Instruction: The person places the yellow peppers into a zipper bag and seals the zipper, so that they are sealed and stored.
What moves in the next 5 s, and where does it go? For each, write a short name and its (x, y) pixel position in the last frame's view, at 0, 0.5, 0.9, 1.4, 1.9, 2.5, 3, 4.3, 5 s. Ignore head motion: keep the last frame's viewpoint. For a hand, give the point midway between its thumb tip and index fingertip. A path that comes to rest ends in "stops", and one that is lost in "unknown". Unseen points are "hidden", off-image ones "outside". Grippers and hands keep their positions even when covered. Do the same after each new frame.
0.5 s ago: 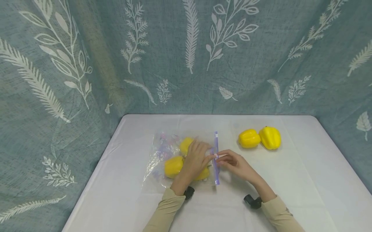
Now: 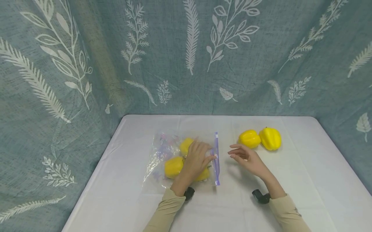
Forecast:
yellow bell pepper: (270, 139) (270, 139) (270, 139) (270, 139) (271, 138) (270, 137) (274, 138) (258, 137) (242, 146)
right hand: (222, 151) (235, 145) (247, 141) (260, 138) (264, 137) (264, 137) (268, 135) (253, 135) (237, 143)

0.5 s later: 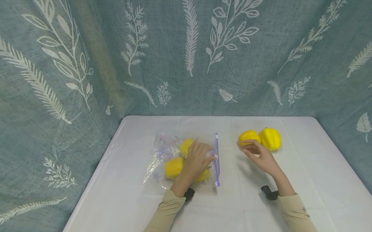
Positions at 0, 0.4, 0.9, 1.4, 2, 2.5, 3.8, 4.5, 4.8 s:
yellow bell pepper: (270, 139) (270, 139) (270, 139) (270, 139) (270, 138) (273, 138) (257, 138) (242, 147) (238, 149)
right hand: (235, 146) (247, 141) (260, 139) (264, 138) (264, 137) (268, 136) (252, 136) (237, 144) (234, 146)

